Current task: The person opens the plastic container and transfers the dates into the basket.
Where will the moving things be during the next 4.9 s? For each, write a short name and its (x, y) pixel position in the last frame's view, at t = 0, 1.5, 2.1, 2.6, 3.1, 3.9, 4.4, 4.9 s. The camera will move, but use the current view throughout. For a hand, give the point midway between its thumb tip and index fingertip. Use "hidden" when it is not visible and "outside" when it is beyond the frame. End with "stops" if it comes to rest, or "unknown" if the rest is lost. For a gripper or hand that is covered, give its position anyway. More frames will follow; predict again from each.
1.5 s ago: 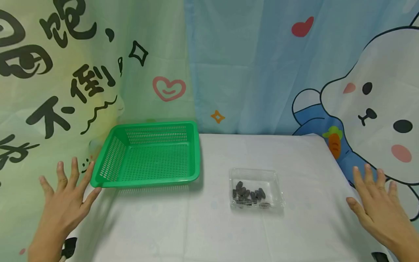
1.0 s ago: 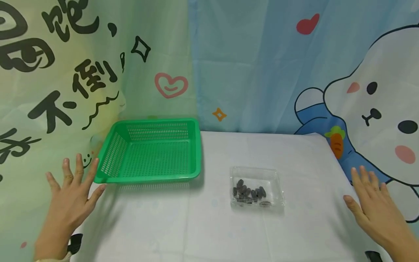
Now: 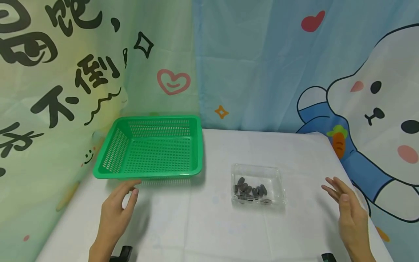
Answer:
clear plastic clamshell container: (257, 186) (257, 186) (255, 177) (255, 166) stops
left hand: (147, 184) (224, 183) (236, 174) (237, 163) (250, 163) (280, 176) stops
right hand: (337, 182) (288, 192) (284, 181) (282, 173) (282, 175) stops

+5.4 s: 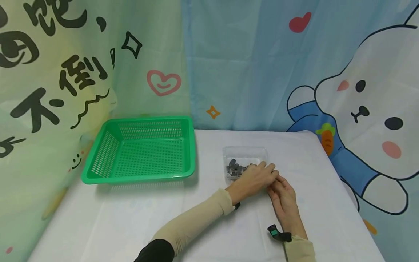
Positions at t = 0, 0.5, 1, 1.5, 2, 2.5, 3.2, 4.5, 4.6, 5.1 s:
left hand: (276, 172) (275, 171) (254, 172) (242, 176) (233, 175) (234, 176) (235, 171) (231, 133) (230, 134) (229, 136)

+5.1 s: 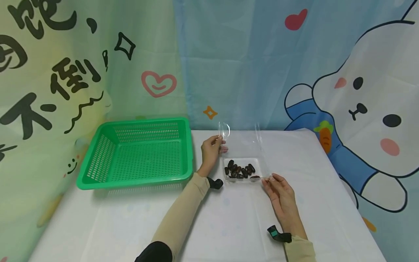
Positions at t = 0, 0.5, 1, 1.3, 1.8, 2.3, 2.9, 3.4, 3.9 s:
left hand: (227, 137) (226, 140) (225, 140) (223, 139) (231, 145) (248, 157) (257, 165) (257, 169) (255, 168)

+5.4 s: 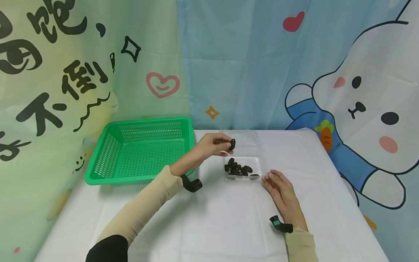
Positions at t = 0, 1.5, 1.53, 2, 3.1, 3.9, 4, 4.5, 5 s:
dark brown date: (232, 144) (172, 139) (172, 139) (173, 145) stops
left hand: (236, 144) (179, 140) (179, 140) (179, 145) (181, 137) (212, 148) (216, 150) (239, 158) (239, 159)

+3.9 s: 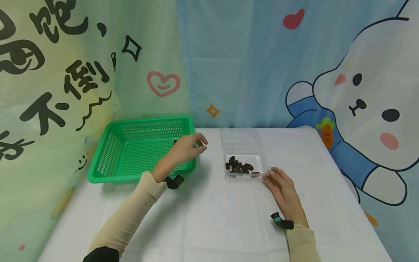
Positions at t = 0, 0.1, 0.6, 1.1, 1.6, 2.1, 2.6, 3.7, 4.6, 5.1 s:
dark brown date: (232, 160) (232, 160) hidden hidden hidden hidden hidden (209, 137) (181, 131) (174, 135)
left hand: (212, 146) (217, 148) (239, 156) (239, 157) (238, 159) (241, 159) (240, 156) (216, 134) (189, 126) (182, 131)

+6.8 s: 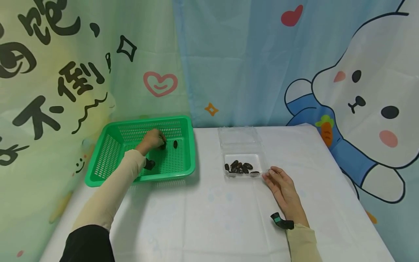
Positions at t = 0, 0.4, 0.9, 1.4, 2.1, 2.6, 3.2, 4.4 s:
left hand: (171, 140) (179, 130) (203, 126) (225, 137) (242, 158) (242, 163) (242, 162) (245, 161)

